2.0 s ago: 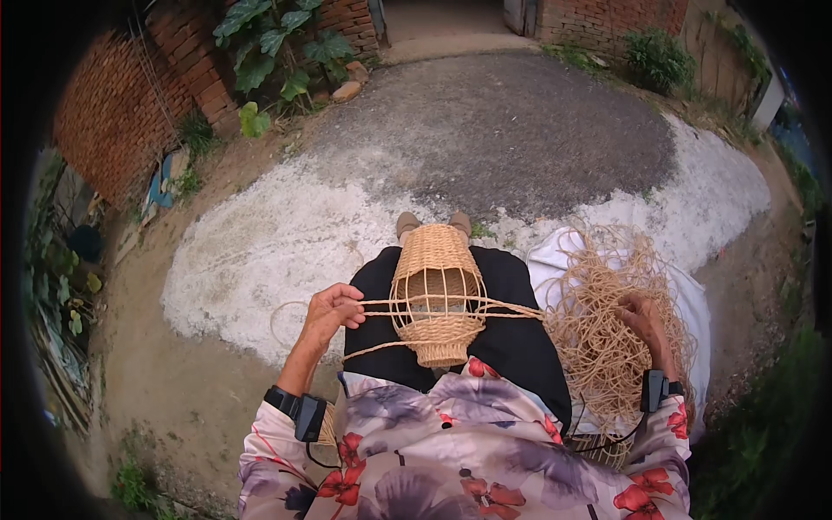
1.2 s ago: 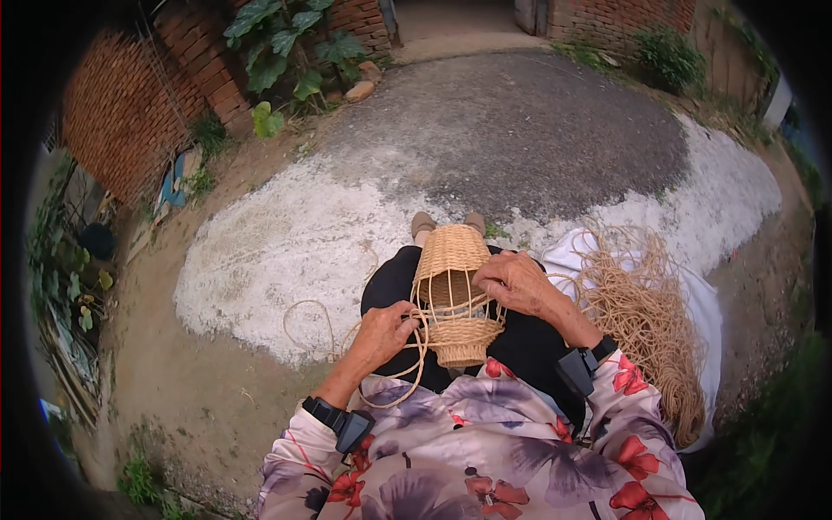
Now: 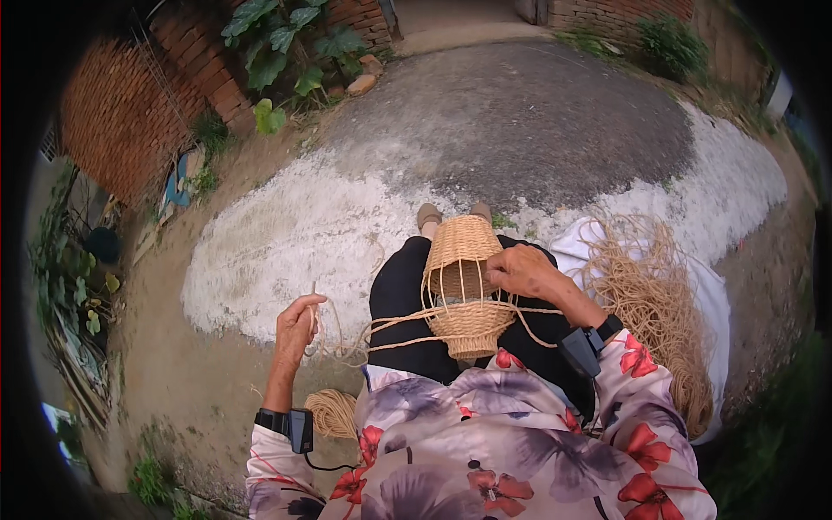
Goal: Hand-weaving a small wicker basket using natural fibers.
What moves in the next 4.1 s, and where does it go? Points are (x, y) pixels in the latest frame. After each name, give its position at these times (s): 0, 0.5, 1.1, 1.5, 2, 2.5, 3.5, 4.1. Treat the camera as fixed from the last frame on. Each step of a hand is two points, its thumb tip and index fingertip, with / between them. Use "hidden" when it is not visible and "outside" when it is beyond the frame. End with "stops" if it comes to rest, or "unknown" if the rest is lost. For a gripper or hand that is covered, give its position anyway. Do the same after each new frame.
long weaving fiber strand: (390, 321) (425, 322) (370, 305) (372, 314) (418, 332) (405, 325) (471, 308) (458, 304)
left hand: (309, 310)/(320, 303) (428, 319)/(414, 322) (286, 313)/(276, 320) (261, 321)/(261, 313) (431, 313)/(427, 312) (418, 298)/(422, 293) (459, 295)/(462, 285) (438, 299)/(435, 290)
right hand: (498, 277)/(504, 278) (496, 277)/(499, 279) (487, 278)/(490, 280) (506, 272)/(498, 266) (496, 283)/(493, 265) (511, 285)/(511, 273) (486, 286)/(483, 284) (499, 288)/(495, 287)

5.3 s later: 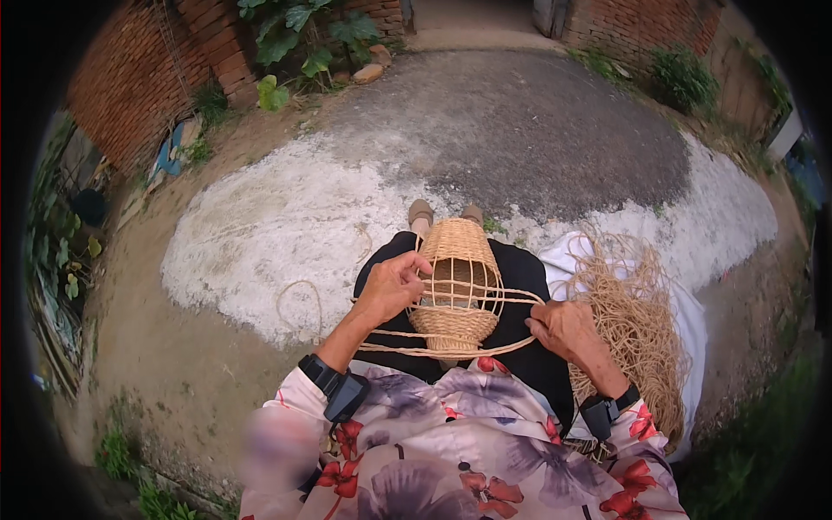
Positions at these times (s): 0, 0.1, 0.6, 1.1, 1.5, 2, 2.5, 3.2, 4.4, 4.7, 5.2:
long weaving fiber strand: (517, 295) (521, 284) (387, 284) (357, 293) (415, 302) (355, 311) (411, 306) (404, 304) (377, 270) (389, 258) (432, 281)
left hand: (421, 287)/(428, 276) (389, 283)/(397, 275) (262, 285)/(261, 281) (234, 297)/(229, 305) (396, 304)/(394, 297) (234, 321)/(229, 317) (403, 311)/(405, 304) (398, 316)/(398, 295) (437, 288)/(434, 283) (438, 294)/(432, 273) (417, 289)/(418, 292)
right hand: (534, 322)/(545, 322) (595, 306)/(602, 304) (598, 324)/(595, 319) (572, 311)/(569, 306) (554, 309)/(550, 302) (567, 315)/(563, 309) (535, 311)/(532, 305) (503, 320)/(485, 306) (468, 288)/(479, 267) (479, 289)/(492, 274) (492, 292)/(505, 279)

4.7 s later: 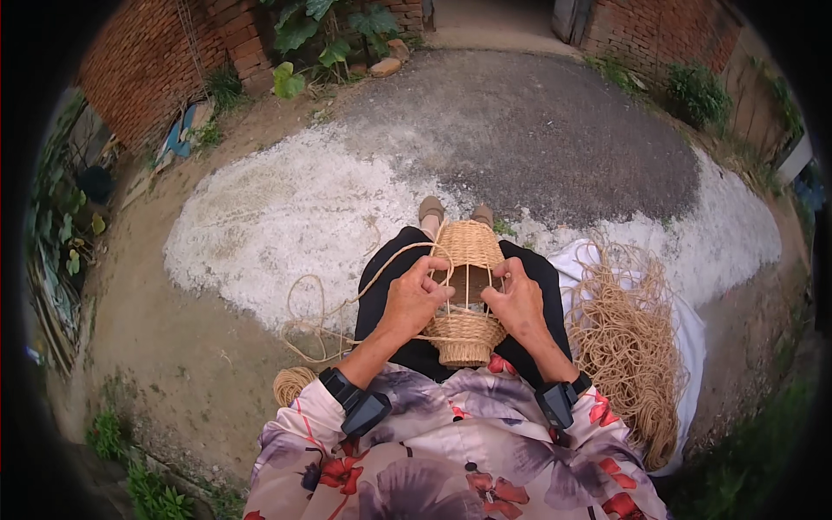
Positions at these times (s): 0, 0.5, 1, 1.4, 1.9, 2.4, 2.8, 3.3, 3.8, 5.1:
long weaving fiber strand: (400, 253) (443, 280) (405, 243) (409, 272) (462, 303) (460, 293) (455, 290) (439, 295) (442, 295) (428, 285)
left hand: (448, 293)/(443, 272) (427, 286)/(427, 289) (436, 299)/(440, 291) (447, 352)/(455, 346) (445, 306)/(447, 304) (443, 299)/(446, 294) (439, 298)/(440, 285) (419, 309)/(417, 294) (421, 307)/(422, 301) (404, 295)/(403, 283)
right hand: (489, 291)/(503, 276) (501, 294)/(515, 283) (504, 314)/(517, 301) (513, 346)/(526, 333) (496, 341)/(478, 319) (496, 329)/(479, 328) (496, 330)/(482, 330) (492, 327)/(484, 329) (483, 323)/(481, 318) (479, 298)/(490, 293)

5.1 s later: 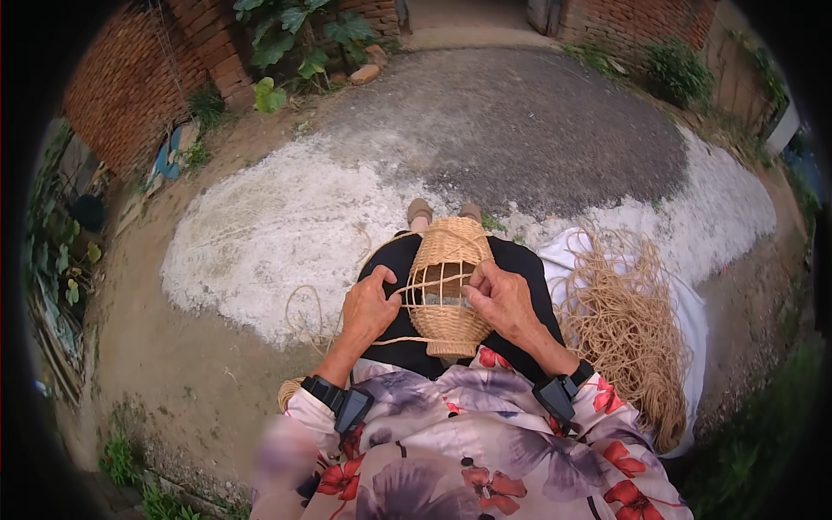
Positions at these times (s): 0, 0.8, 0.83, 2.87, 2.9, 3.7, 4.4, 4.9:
long weaving fiber strand: (419, 286) (440, 270) (439, 269) (482, 220) (493, 217) (425, 275) (430, 286) (401, 281)
left hand: (396, 298)/(394, 286) (419, 280)/(419, 285) (422, 281)/(421, 287) (423, 292)/(421, 287) (421, 292)/(419, 288) (406, 286)/(410, 278) (412, 291)/(408, 286) (383, 287)/(380, 278)
right hand: (469, 295)/(479, 289) (465, 288)/(473, 274) (466, 287)/(473, 274) (496, 229)/(496, 227) (522, 226)/(522, 224) (497, 290)/(492, 284) (481, 301)/(488, 302) (483, 303)/(488, 303)

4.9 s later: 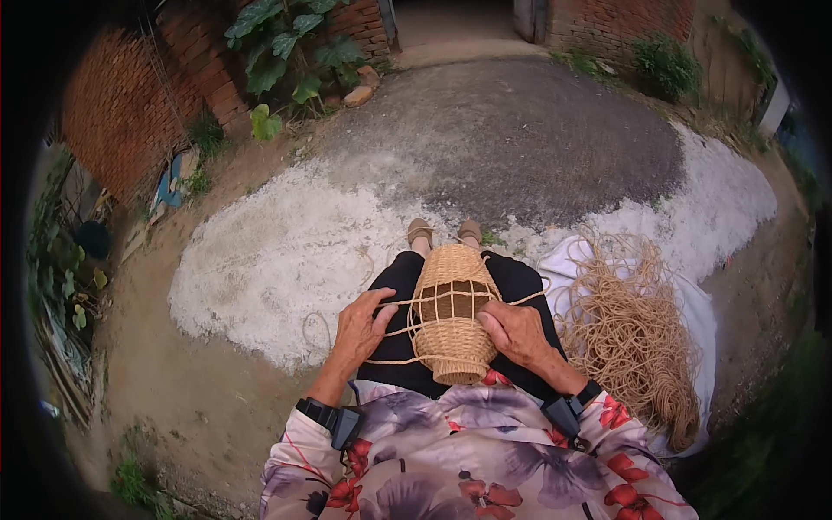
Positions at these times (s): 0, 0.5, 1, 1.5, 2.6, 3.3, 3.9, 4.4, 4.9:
small wicker basket: (455, 312) (461, 310) (460, 311) (460, 310) (462, 309) (466, 284) (486, 223) (485, 268) (483, 296)
long weaving fiber strand: (403, 302) (380, 338) (397, 307) (400, 305) (387, 344) (387, 323) (448, 265) (441, 301) (445, 309)
left hand: (385, 309)/(382, 300) (287, 358)/(282, 352) (371, 314)/(362, 317) (379, 307)/(376, 296) (290, 362)/(287, 358) (308, 328)/(301, 314) (413, 281)/(427, 278) (416, 315)/(424, 290) (427, 286)/(437, 290)
right hand: (483, 319)/(488, 319) (486, 316)/(487, 316) (487, 315)/(492, 317) (484, 307)/(491, 310) (492, 294)/(490, 292) (513, 280)/(505, 280) (546, 245)/(537, 241) (543, 281)/(537, 282) (534, 303)/(527, 305)

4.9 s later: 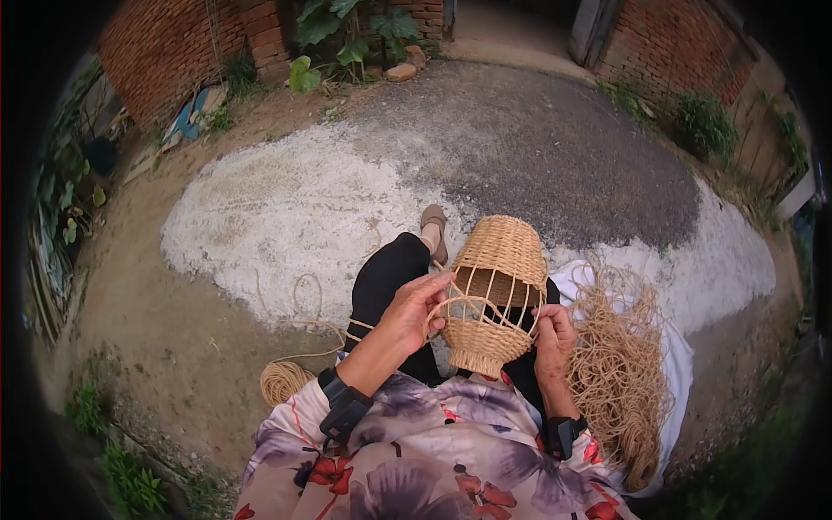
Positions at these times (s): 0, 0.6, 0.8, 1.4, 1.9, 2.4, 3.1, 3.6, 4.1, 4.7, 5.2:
small wicker basket: (494, 295) (493, 296) (480, 298) (461, 313) (463, 309) stops
long weaving fiber strand: (451, 300) (454, 247) (446, 267) (442, 279) (460, 287) (467, 314) (342, 290) (453, 308) (385, 318) (445, 309) (320, 323)
left hand: (445, 273)/(452, 279) (448, 290)/(445, 269) (444, 278)/(444, 266) (430, 279)/(432, 264) (445, 287)/(447, 285) (452, 301)/(452, 291) (273, 288)/(261, 273) (429, 311)/(431, 305) (312, 292)/(311, 281) (425, 314)/(425, 311) (161, 332)/(164, 331)
right hand: (541, 314)/(535, 314) (541, 312)/(538, 312) (524, 316)/(524, 313) (491, 304)/(493, 289) (500, 317)/(499, 311) (498, 318)/(499, 315) (509, 316)/(512, 312) (498, 317)/(502, 314) (507, 318)/(510, 317) (503, 323)/(507, 322) (500, 316)/(504, 314)

